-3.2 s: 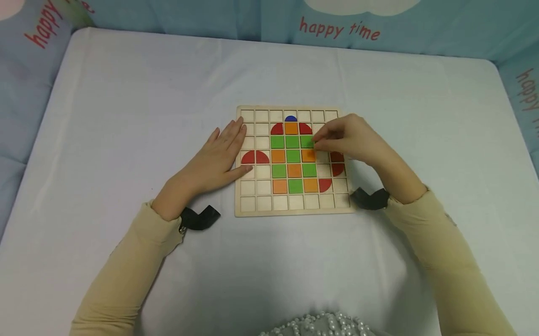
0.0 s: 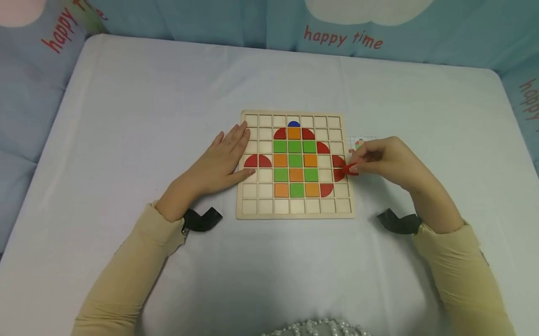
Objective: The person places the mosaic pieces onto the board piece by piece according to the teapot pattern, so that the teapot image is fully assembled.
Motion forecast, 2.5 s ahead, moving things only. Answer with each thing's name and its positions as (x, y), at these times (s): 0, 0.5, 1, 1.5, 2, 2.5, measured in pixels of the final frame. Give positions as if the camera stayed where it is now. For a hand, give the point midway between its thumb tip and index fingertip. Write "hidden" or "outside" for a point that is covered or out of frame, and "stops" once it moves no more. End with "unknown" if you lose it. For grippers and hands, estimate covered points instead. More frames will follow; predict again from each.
red quarter-circle mosaic piece: (350, 170) (285, 175) (267, 175) (268, 176) (266, 176) hidden
right hand: (347, 169) (281, 172) (263, 172) (266, 174) (264, 177) unknown

